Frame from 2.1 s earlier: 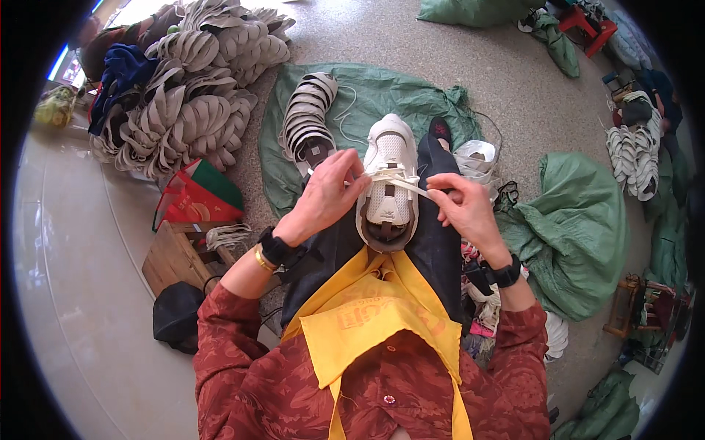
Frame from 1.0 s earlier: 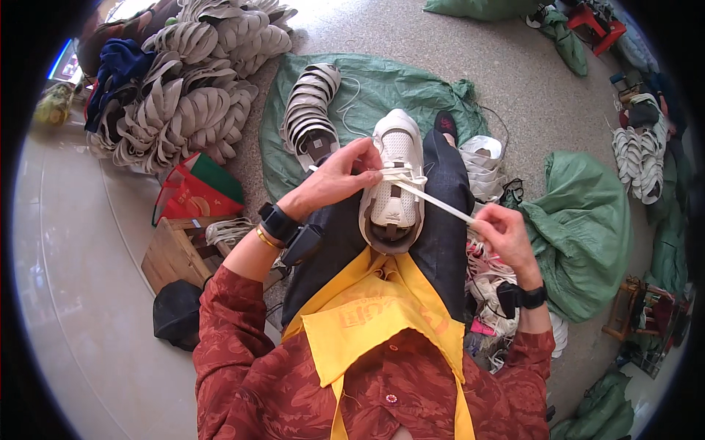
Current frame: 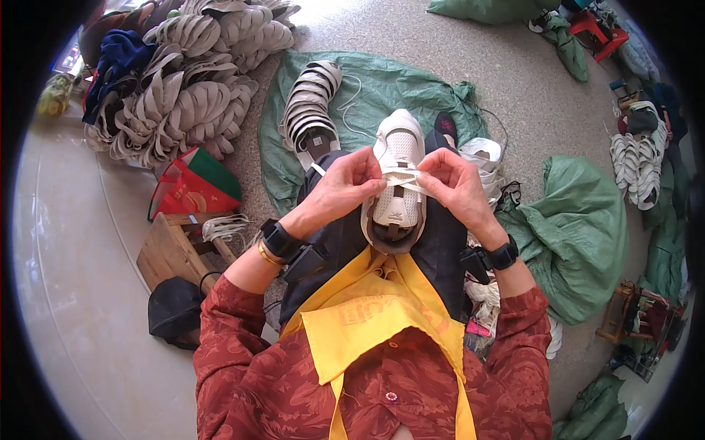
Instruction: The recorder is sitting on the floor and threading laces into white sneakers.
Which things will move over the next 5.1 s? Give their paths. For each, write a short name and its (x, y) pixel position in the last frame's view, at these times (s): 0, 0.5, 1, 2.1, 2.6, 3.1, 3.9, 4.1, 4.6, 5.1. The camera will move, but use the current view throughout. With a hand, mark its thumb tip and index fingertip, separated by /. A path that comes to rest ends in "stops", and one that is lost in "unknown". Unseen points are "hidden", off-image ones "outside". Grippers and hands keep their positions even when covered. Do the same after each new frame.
left hand: (386, 184)/(378, 179) (356, 192)/(347, 187) (351, 181)/(341, 180) (271, 178)/(263, 175) (188, 174)/(183, 176) (176, 177)/(174, 181) (319, 210)/(313, 209) (352, 198)/(346, 202) (345, 186)/(340, 189) (368, 172)/(359, 175)
right hand: (418, 175)/(420, 169) (425, 193)/(428, 185) (433, 206)/(438, 205) (538, 223)/(539, 219) (563, 236)/(562, 233) (563, 237)/(561, 235) (473, 213)/(468, 215) (437, 194)/(439, 198) (435, 180)/(436, 178) (428, 181)/(431, 178)

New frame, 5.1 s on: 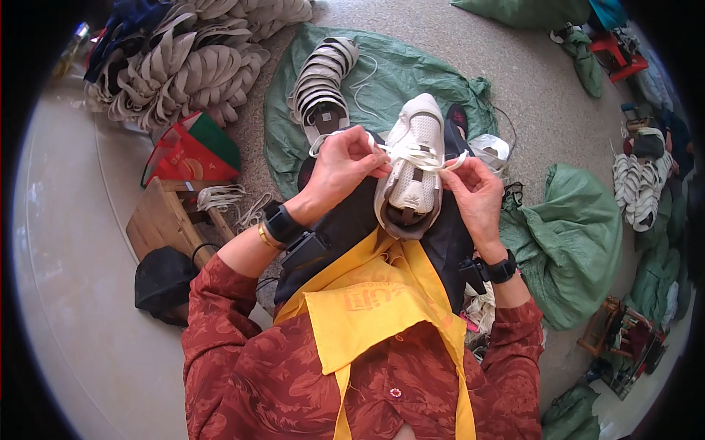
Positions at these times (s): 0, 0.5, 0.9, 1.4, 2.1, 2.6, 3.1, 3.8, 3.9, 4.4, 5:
white shoelace: (414, 157) (415, 158) (417, 159) (420, 158) (419, 158) (398, 160) (428, 170) (415, 169) stops
left hand: (385, 152)/(375, 155) (388, 156)/(375, 155) (394, 158)/(374, 153) (398, 161)/(388, 153) (393, 173)/(392, 159) (391, 167)/(389, 159) (414, 166)/(417, 152) (286, 137)/(283, 153) (281, 142)/(275, 159) (396, 163)/(390, 154) (398, 150)/(390, 145)
right hand: (443, 169)/(446, 167) (443, 171)/(446, 167) (448, 172)/(458, 169) (443, 180)/(449, 170) (444, 180)/(445, 176) (405, 169)/(409, 164) (480, 219)/(489, 221) (552, 233)/(549, 241) (553, 238)/(549, 243) (459, 204)/(458, 194) (449, 200)/(451, 202)

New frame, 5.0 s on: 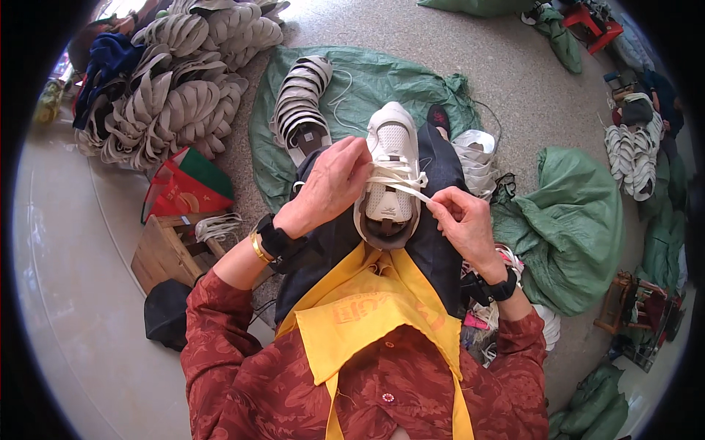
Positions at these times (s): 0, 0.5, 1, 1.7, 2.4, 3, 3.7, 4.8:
white sneaker: (390, 176) (390, 176) (389, 175) (386, 177) (387, 177) (388, 178) (386, 179) (386, 161)
white shoelace: (395, 179) (398, 180) (393, 179) (391, 180) (390, 180) (390, 181) (389, 176) (371, 156)
left hand: (372, 163)/(363, 158) (381, 176)/(371, 169) (378, 184)/(367, 182) (314, 186)/(303, 187) (330, 187)/(319, 182) (335, 182)/(324, 178) (360, 127)/(349, 119) (406, 206)/(403, 198)
right hand: (431, 204)/(434, 206) (462, 220)/(464, 223) (414, 178)/(418, 171) (421, 180)/(420, 165) (412, 197)/(422, 186) (414, 202)/(421, 200) (421, 208)/(425, 209) (416, 217)/(414, 215)

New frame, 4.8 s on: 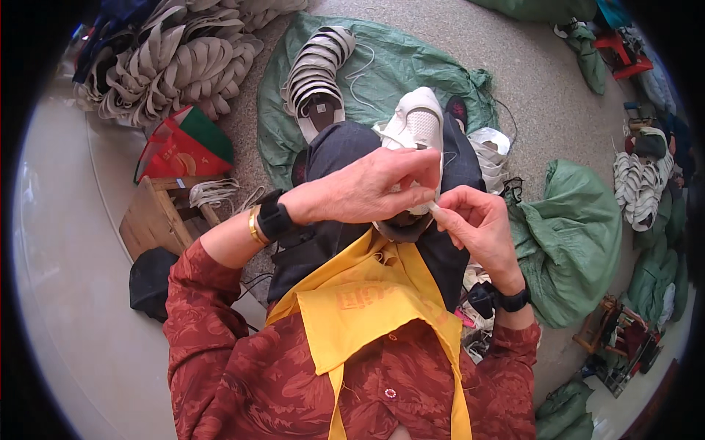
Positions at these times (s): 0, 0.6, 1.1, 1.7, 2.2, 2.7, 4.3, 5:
white sneaker: (414, 148) (413, 165) stops
white shoelace: (399, 141) (412, 162) (411, 163) (415, 155) (413, 158) (412, 158) (413, 156) (423, 160)
left hand: (429, 200)/(427, 191) (348, 150)/(337, 148) (325, 130)/(308, 132) (407, 187)/(412, 181) (394, 177)/(387, 172) (398, 173)/(391, 167) (407, 168)/(401, 168) (401, 162)/(399, 161)
right hand: (435, 212)/(433, 209) (479, 241)/(473, 236) (466, 232)/(461, 228) (420, 189)/(427, 187) (422, 212)/(419, 196) (423, 203)/(422, 190) (439, 198)/(435, 171) (469, 162)/(466, 169)

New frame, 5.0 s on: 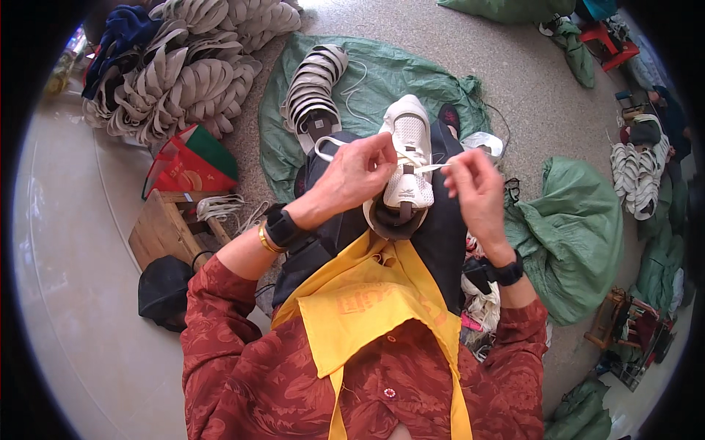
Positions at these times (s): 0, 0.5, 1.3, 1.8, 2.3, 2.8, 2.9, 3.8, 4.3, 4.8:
left hand: (389, 166)/(388, 165) (377, 152)/(374, 152) (396, 152)/(394, 144) (395, 171)/(397, 161) (377, 151)/(381, 141) (388, 151)/(383, 152) (389, 153)/(384, 153) (409, 182)/(401, 171) (398, 202)/(392, 187) (400, 196)/(390, 175)
right hand: (454, 161)/(452, 167) (574, 192)/(566, 186) (472, 183)/(469, 172) (439, 192)/(435, 189) (415, 162)/(406, 155) (438, 178)/(442, 188) (479, 175)/(483, 195) (417, 183)/(413, 175) (424, 182)/(427, 180) (423, 176)/(425, 173)

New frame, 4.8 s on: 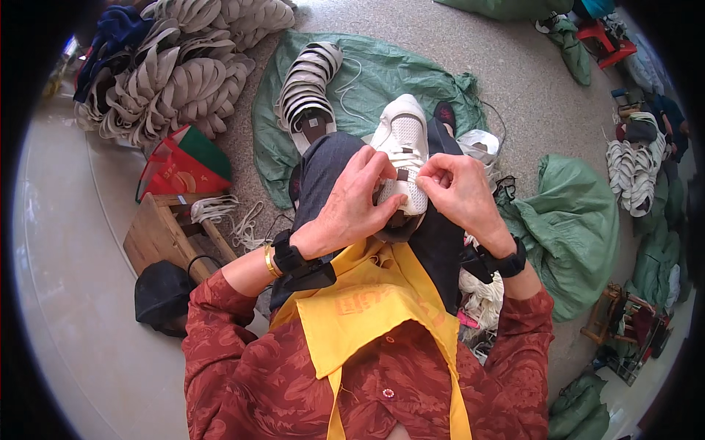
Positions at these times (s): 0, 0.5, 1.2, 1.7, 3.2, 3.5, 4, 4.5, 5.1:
left hand: (399, 198)/(388, 177) (391, 174)/(388, 169) (390, 171)/(386, 166) (327, 170)/(318, 169) (361, 191)/(356, 187) (394, 224)/(397, 196) (389, 228)/(412, 213) (380, 197)/(384, 187) (334, 190)/(327, 183)
right hand: (422, 177)/(424, 174) (412, 175)/(410, 177) (410, 172)/(412, 171) (439, 177)/(439, 170) (437, 199)/(443, 190) (425, 211)/(433, 190) (424, 207)/(434, 189) (443, 202)/(447, 193) (478, 198)/(480, 195)

